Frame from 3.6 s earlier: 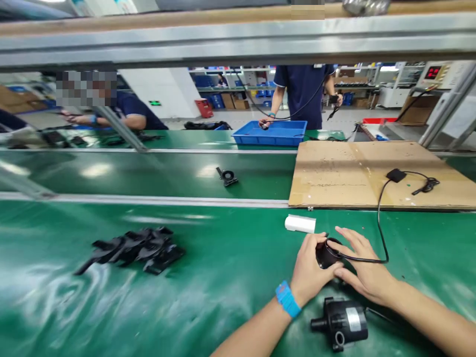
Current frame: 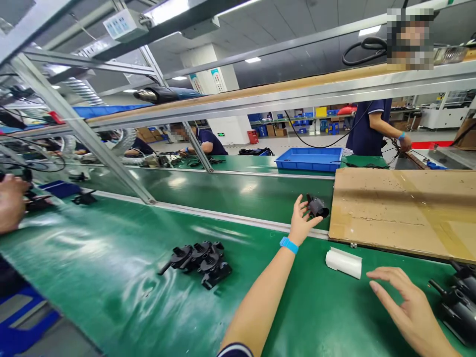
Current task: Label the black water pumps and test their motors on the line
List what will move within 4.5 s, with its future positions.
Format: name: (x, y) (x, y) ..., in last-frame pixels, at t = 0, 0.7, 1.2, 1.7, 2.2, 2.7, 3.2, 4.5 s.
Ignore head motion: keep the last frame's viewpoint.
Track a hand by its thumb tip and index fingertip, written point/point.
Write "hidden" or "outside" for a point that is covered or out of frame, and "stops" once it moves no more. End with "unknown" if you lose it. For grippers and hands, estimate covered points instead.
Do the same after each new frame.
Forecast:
black pump housing: (317, 207) (409, 326) (392, 322) (408, 344) (408, 336) (409, 339) (405, 335) (372, 340)
left hand: (323, 217)/(304, 197) outside/(373, 254) outside/(341, 243) outside/(355, 268) outside/(358, 263) outside/(362, 256) outside/(377, 281) (342, 270)/(343, 253)
right hand: (374, 288)/(368, 279) outside/(404, 283) outside/(389, 282) outside/(403, 296) outside/(410, 300) outside/(417, 311) outside/(415, 307) (343, 261)/(341, 254)

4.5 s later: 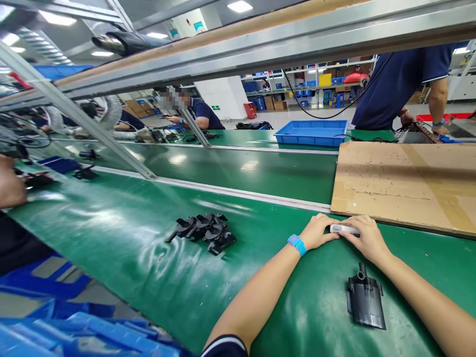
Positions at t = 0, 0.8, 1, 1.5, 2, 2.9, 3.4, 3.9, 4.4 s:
black pump housing: (366, 299) (366, 299) (369, 297) (372, 298) (373, 299) (352, 256) (334, 246) (338, 255) (379, 290)
small white label sticker: hidden (408, 293) (391, 300) (379, 305) (378, 305) (346, 250) (338, 242) hidden hidden
round motor with black cable: hidden hidden hidden hidden hidden (392, 175) (385, 171) (398, 191) (418, 309)
left hand: (341, 240)/(342, 225) (360, 307)/(349, 242) (373, 343)/(365, 271) (372, 332)/(372, 300) (370, 330)/(373, 315) (344, 261)/(339, 233) (333, 244)/(330, 245) (349, 268)/(339, 245) (408, 324)/(381, 259)
right hand: (342, 232)/(340, 226) (414, 295)/(412, 283) (399, 298)/(401, 280) (384, 301)/(394, 287) (383, 304)/(394, 287) (415, 266)/(413, 266) (383, 171)/(387, 170) (395, 192)/(421, 169) (395, 308)/(400, 264)

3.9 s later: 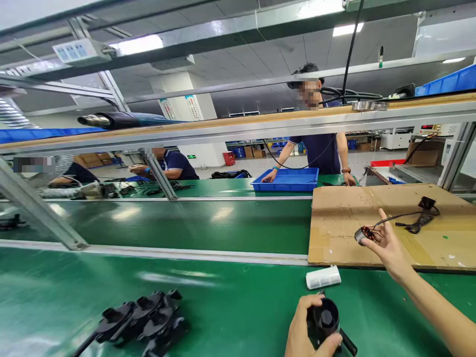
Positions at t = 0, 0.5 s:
black pump housing: (325, 323) outside
round motor with black cable: (364, 236) outside
left hand: (337, 339)/(323, 308) outside/(365, 318)
right hand: (364, 236)/(379, 211) outside/(382, 320)

